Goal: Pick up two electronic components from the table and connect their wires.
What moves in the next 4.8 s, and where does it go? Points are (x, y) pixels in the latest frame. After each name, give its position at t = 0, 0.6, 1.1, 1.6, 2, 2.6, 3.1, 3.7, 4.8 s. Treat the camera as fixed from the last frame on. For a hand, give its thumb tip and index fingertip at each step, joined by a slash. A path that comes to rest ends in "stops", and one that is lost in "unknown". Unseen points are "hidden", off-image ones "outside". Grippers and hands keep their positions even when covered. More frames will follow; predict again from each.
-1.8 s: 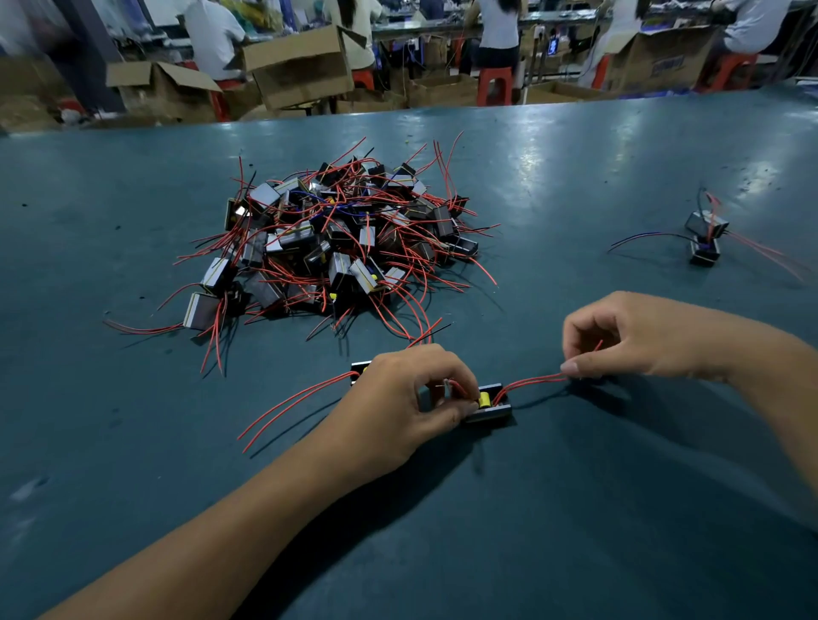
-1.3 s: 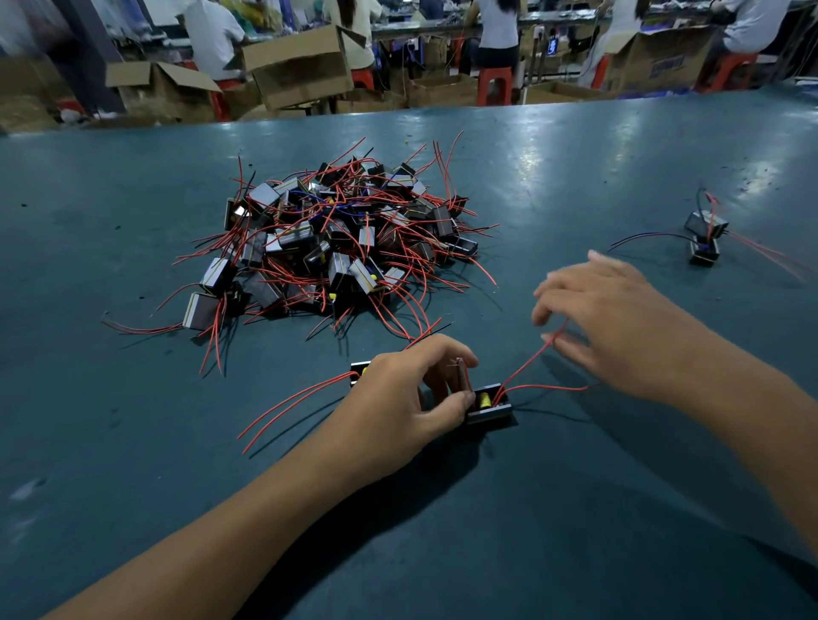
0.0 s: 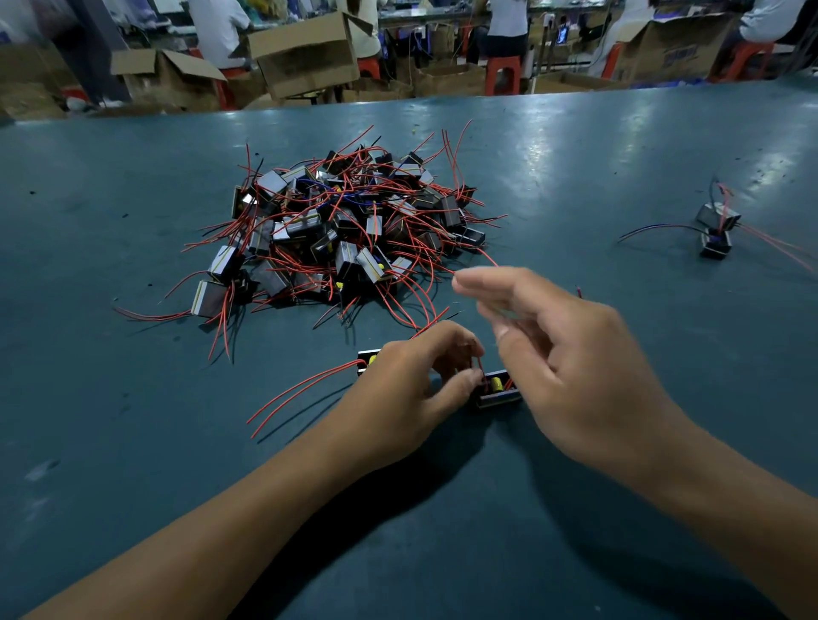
black electronic module with red and black wires: (498, 387) (492, 385) (486, 368) (473, 385) (477, 395) (490, 390) (484, 392) (506, 366) (498, 363)
black electronic module with red and black wires: (372, 362) hidden hidden hidden hidden hidden (385, 362) (379, 361) (386, 353)
left hand: (479, 375)/(479, 360) (469, 360)/(459, 362) (456, 340)/(451, 347) (450, 346)/(440, 351) (451, 371)/(438, 376) (450, 374)/(453, 364) (389, 345)/(399, 333) (403, 362)/(413, 343) (422, 345)/(421, 346)
right hand: (497, 322)/(448, 283) (489, 400)/(470, 355) (485, 384)/(471, 356) (490, 404)/(483, 393) (498, 422)/(485, 417) (475, 399)/(465, 391) (479, 397)/(466, 390) (508, 363)/(491, 361) (489, 352)/(493, 349)

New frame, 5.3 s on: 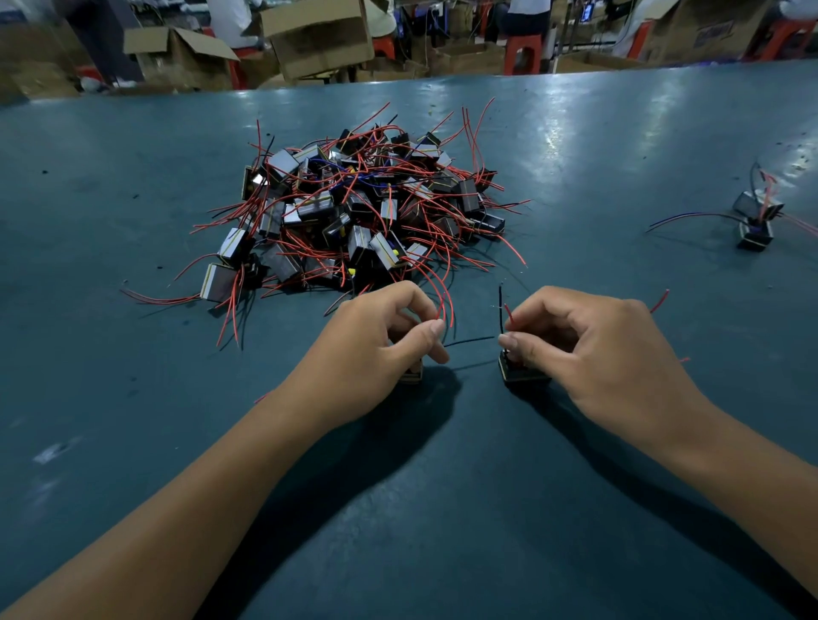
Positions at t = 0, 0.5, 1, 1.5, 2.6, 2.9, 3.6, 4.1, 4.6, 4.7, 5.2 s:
black electronic module with red and black wires: (521, 368) (518, 364) (519, 364) (519, 364) (520, 364) (520, 365) (521, 364) (520, 365) (538, 369) stops
black electronic module with red and black wires: (408, 369) (403, 365) (405, 367) (391, 371) (416, 337) (413, 334) (424, 327) (427, 332) (425, 391) (417, 395) (429, 397)
left hand: (440, 322)/(435, 333) (394, 346)/(407, 345) (395, 367)/(418, 369) (388, 335)/(396, 333) (420, 332)/(425, 334) (418, 330)/(425, 330) (419, 330)/(443, 296) (424, 332)/(444, 303) (447, 365)/(436, 376) (445, 375)/(438, 380) (484, 334)/(477, 314)
right hand: (501, 338)/(512, 339) (510, 329)/(505, 336) (510, 328)/(504, 335) (509, 328)/(505, 339) (512, 327)/(507, 337) (512, 327)/(505, 336) (512, 329)/(505, 336) (511, 328)/(506, 337) (517, 322)/(527, 314) (518, 320)/(530, 310) (515, 316)/(522, 327)

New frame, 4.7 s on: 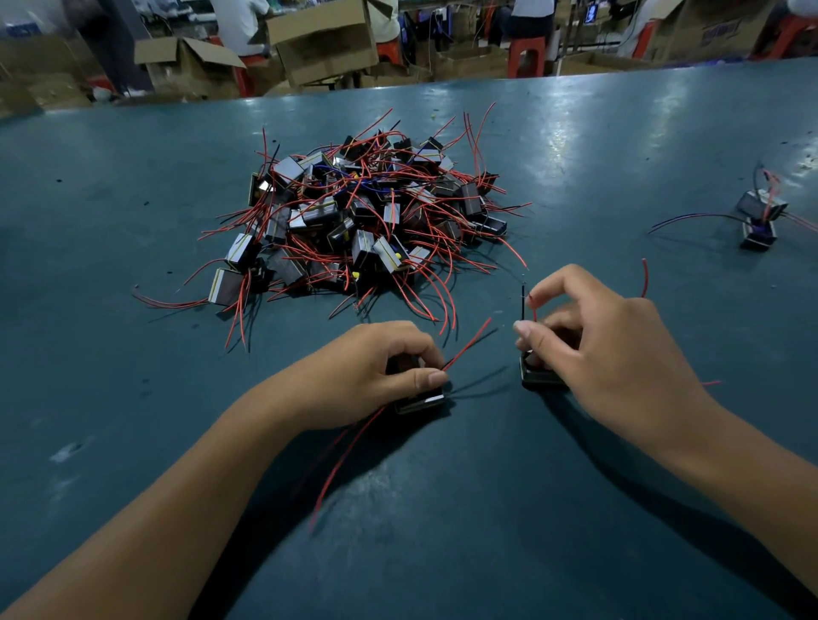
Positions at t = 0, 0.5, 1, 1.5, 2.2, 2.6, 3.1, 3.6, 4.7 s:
black electronic module with red and black wires: (542, 372) (541, 373) (537, 379) (525, 388) (522, 393) (519, 393) (519, 388) (519, 389) hidden
black electronic module with red and black wires: (419, 396) (430, 397) (424, 394) (428, 396) (433, 396) (431, 392) (430, 390) (431, 394) (436, 398)
left hand: (446, 376)/(440, 381) (485, 335)/(477, 316) (460, 325)/(459, 332) (478, 335)/(470, 323) (485, 332)/(482, 339) (464, 323)/(466, 334) (467, 321)/(469, 331) (471, 328)/(474, 330) (476, 345)/(473, 349)
right hand: (518, 322)/(530, 312) (515, 318)/(522, 329) (512, 323)/(519, 323) (496, 335)/(500, 339) (483, 339)/(492, 349) (487, 338)/(499, 348) (491, 323)/(488, 329) (491, 334)/(492, 343) (492, 342)/(490, 353)

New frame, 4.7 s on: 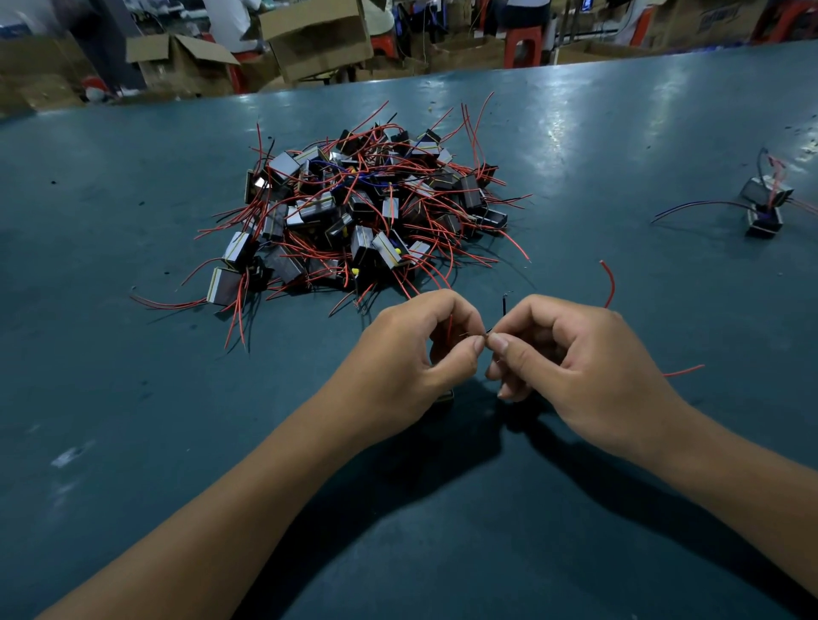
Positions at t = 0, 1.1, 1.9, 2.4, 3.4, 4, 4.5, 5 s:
black electronic module with red and black wires: hidden hidden hidden (527, 383) hidden (526, 383) (555, 312) (538, 382)
black electronic module with red and black wires: (440, 395) (431, 392) (430, 380) (430, 372) hidden hidden hidden hidden
left hand: (480, 340)/(477, 344) (476, 339)/(473, 343) (473, 353)/(476, 352) (480, 340)/(483, 313) (486, 349)/(488, 355) (475, 326)/(471, 343) (495, 350)/(491, 366) (489, 329)/(485, 342)
right hand: (495, 337)/(494, 348) (493, 338)/(496, 353) (492, 352)/(497, 362) (501, 343)/(506, 356) (506, 349)/(510, 358) (500, 349)/(510, 365) (514, 351)/(518, 362) (515, 348)/(516, 362)

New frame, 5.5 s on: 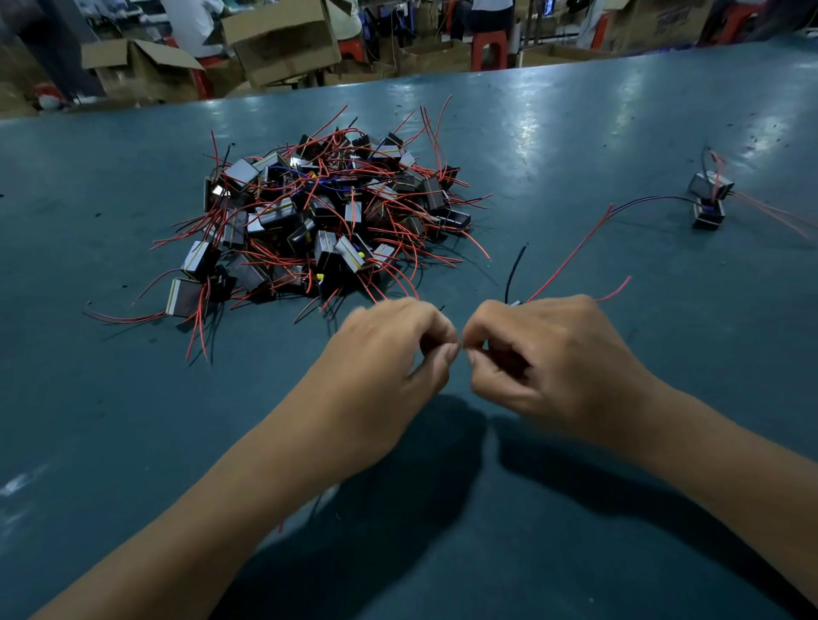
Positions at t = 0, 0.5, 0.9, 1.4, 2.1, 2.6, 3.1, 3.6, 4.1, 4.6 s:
black electronic module with red and black wires: (515, 308) (506, 333) (499, 352) (490, 375) (488, 377) (491, 372) (481, 371) stops
black electronic module with red and black wires: hidden (385, 391) (385, 390) (384, 389) (385, 386) (395, 389) (399, 391) (402, 392) (404, 396) (407, 396)
left hand: (449, 339)/(447, 356) (426, 343)/(414, 355) (447, 339)/(441, 338) (415, 326)/(409, 308) (411, 336)/(408, 322) (436, 335)/(434, 343) stops
right hand: (473, 354)/(479, 355) (474, 345)/(477, 352) (466, 348)/(472, 358) (466, 323)/(472, 339) (465, 317)/(452, 307) (463, 319)/(461, 323) (455, 316)/(450, 320) (456, 313)/(454, 322) (450, 315)/(453, 323) (450, 316)/(450, 324)

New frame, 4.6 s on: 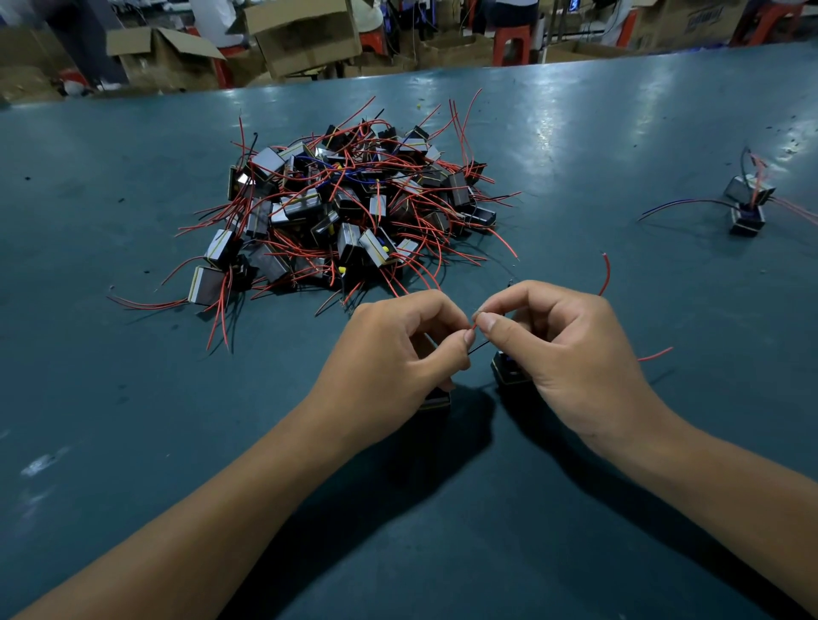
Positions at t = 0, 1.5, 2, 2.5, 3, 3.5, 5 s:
left hand: (467, 333)/(467, 343) (465, 327)/(462, 341) (470, 328)/(465, 340) (473, 325)/(467, 329) (472, 314)/(463, 329) (465, 321)/(464, 325) (420, 291)/(415, 305)

